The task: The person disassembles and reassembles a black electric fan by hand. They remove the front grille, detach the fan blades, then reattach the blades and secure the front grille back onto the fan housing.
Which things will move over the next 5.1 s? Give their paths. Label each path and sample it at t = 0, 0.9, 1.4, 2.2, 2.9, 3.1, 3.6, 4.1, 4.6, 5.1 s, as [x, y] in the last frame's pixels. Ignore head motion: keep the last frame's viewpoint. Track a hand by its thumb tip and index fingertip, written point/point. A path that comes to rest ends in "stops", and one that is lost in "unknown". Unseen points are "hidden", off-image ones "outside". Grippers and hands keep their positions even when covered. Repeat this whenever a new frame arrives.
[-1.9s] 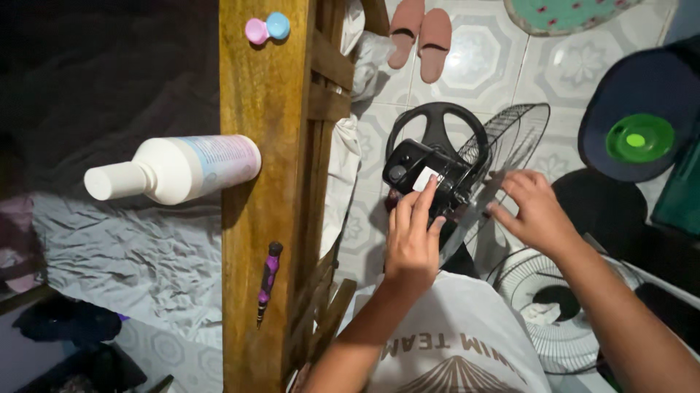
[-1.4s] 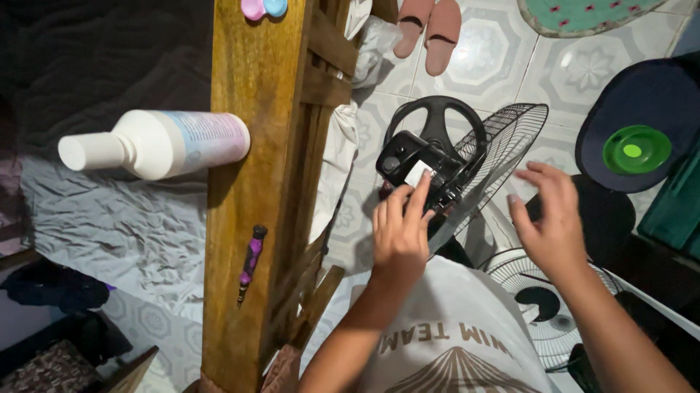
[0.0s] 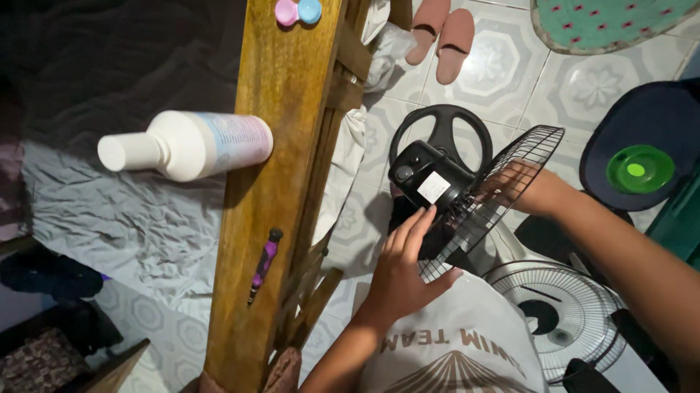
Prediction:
translucent grey fan blade: [481, 207] [482, 205] [484, 210] [490, 227] [485, 224] [485, 221] [500, 229] [546, 269] [544, 319] [544, 317]
black stand fan with rear wire grille: [446, 191] [438, 190] [443, 189] [455, 205] [455, 209] [456, 208] [462, 209] [474, 227] [492, 243] [484, 239]
left hand: [459, 270]/[431, 206] [437, 238]/[432, 195] [434, 238]/[431, 196] [437, 242]/[441, 205] [439, 243]/[442, 205] [441, 242]/[442, 206] [438, 243]/[441, 207] [439, 253]/[445, 217] [443, 254]/[450, 219] [439, 250]/[438, 215]
right hand: [496, 204]/[477, 198] [479, 210]/[496, 184] [540, 202]/[554, 183] [489, 246]/[495, 210] [487, 240]/[478, 205] [491, 240]/[485, 213] [496, 249]/[496, 221] [549, 275]/[577, 271] [541, 324]/[529, 314] [532, 293]/[539, 285]

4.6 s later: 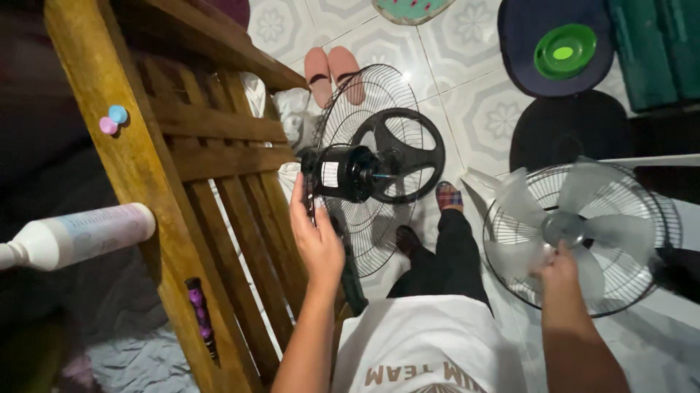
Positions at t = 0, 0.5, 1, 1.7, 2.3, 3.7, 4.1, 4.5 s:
black stand fan with rear wire grille: [352, 175] [343, 176] [327, 165] [333, 158] [329, 161] [344, 163] stops
left hand: [318, 207]/[299, 176] [312, 205]/[292, 179] [315, 213]/[291, 188] [315, 201]/[295, 177] [307, 205]/[289, 180] [344, 172]/[294, 149] stops
right hand: [564, 235]/[549, 233] [509, 208]/[514, 198] [351, 179]/[354, 148] [366, 182]/[372, 158] [363, 182]/[364, 152] [361, 174]/[373, 154] [362, 178]/[372, 151] [361, 175]/[363, 153]

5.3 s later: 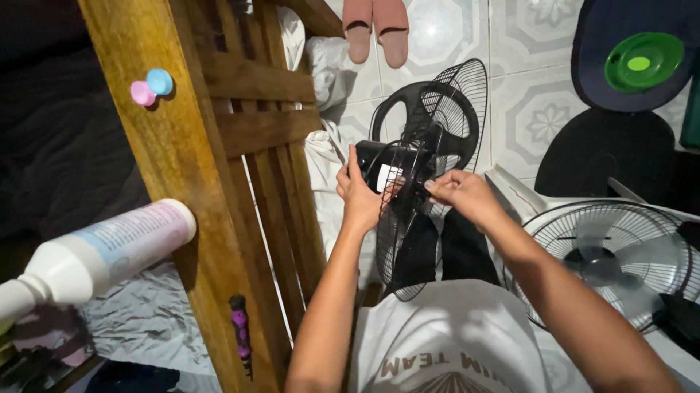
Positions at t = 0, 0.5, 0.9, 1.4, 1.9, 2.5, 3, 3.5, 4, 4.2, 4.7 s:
right hand: [429, 187]/[434, 190] [428, 199]/[447, 177] [428, 187]/[445, 188] [431, 177]/[437, 196] [421, 199]/[431, 176] [422, 197]/[425, 185] [423, 198]/[429, 182] [423, 214]/[441, 158] [422, 205]/[438, 156] [422, 209]/[438, 156] [428, 208]/[440, 163]

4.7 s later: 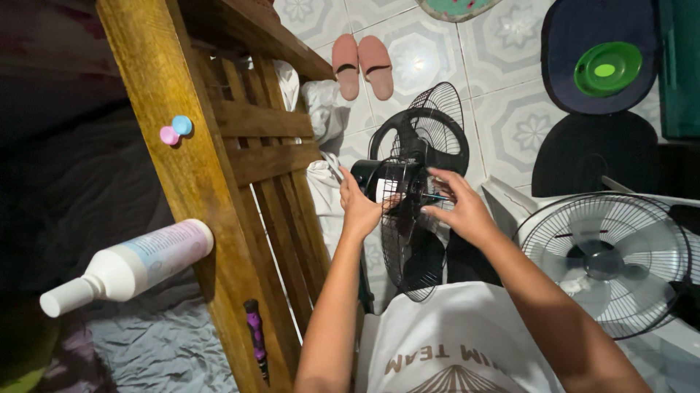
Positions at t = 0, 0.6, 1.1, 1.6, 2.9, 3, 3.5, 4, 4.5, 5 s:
translucent grey fan blade: [600, 260] [600, 260] [600, 260] [600, 260] [600, 260] [600, 260] [612, 292] [597, 299] [551, 267] [506, 217]
black stand fan with rear wire grille: [399, 189] [399, 191] [397, 189] [395, 190] [399, 203] stops
left hand: [401, 200]/[337, 169] [401, 203]/[339, 168] [400, 201]/[342, 168] [398, 203]/[341, 171] [544, 329]/[549, 314] [545, 326]/[550, 312] [554, 329]/[549, 306] [585, 384]/[605, 355] [507, 349]/[534, 318] [501, 316]/[489, 265]
right hand: [422, 212]/[429, 170] [421, 208]/[428, 178] [416, 203]/[428, 184] [416, 203]/[426, 185] [585, 318]/[592, 314] [592, 316]/[604, 312] [612, 324]/[610, 319] [596, 331]/[594, 321] [535, 289]/[554, 260] [505, 242]/[513, 210]

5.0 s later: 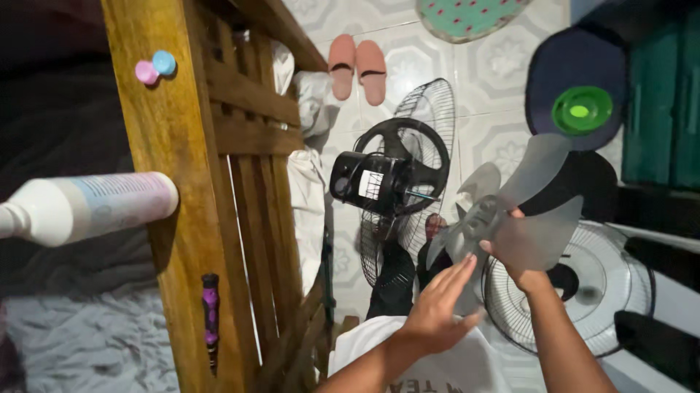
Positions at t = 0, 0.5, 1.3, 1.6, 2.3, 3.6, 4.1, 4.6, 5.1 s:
translucent grey fan blade: [485, 218] [453, 213] [452, 212] [454, 217] [450, 213] [453, 216] [455, 217] [458, 217] [438, 214]
left hand: [476, 315]/[469, 261] [434, 253]/[430, 228] [425, 244]/[411, 216] [425, 244]/[410, 214] [424, 242]/[413, 214] [361, 299]/[379, 273] [359, 201]/[321, 180] [352, 200]/[314, 181] [348, 195]/[312, 177]
right hand: [477, 246]/[488, 214] [461, 234]/[464, 189] [459, 244]/[470, 192] [461, 246]/[470, 194] [460, 247]/[460, 201] [453, 234]/[461, 195] [445, 236]/[451, 199] [446, 239]/[459, 203] [437, 238]/[442, 204]

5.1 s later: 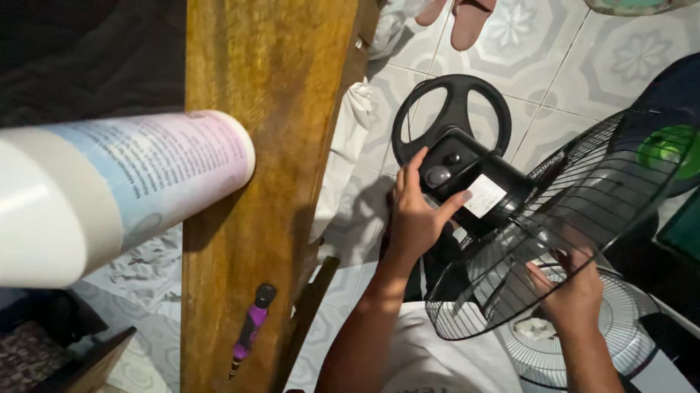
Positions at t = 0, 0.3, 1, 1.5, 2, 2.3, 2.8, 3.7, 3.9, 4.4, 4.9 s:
translucent grey fan blade: [544, 242] [544, 241] [548, 243] [548, 248] [545, 244] [545, 244] [548, 240] [531, 250] [530, 248] [530, 244] [528, 239]
left hand: [468, 194]/[424, 147] [469, 197]/[426, 148] [470, 198]/[428, 153] [468, 200]/[427, 153] [467, 198]/[426, 150] [457, 352]/[455, 323] [545, 362]/[527, 308] [509, 317]/[508, 291] [523, 307]/[523, 276] [526, 299]/[525, 274] [508, 297]/[510, 265]
right hand: [526, 266]/[557, 235] [525, 263]/[561, 235] [521, 270]/[550, 242] [526, 271]/[554, 243] [528, 264]/[543, 249] [526, 264]/[546, 244] [540, 265]/[567, 239] [539, 263]/[537, 255] [536, 258]/[541, 266] [538, 258]/[539, 256] [536, 257]/[539, 258]

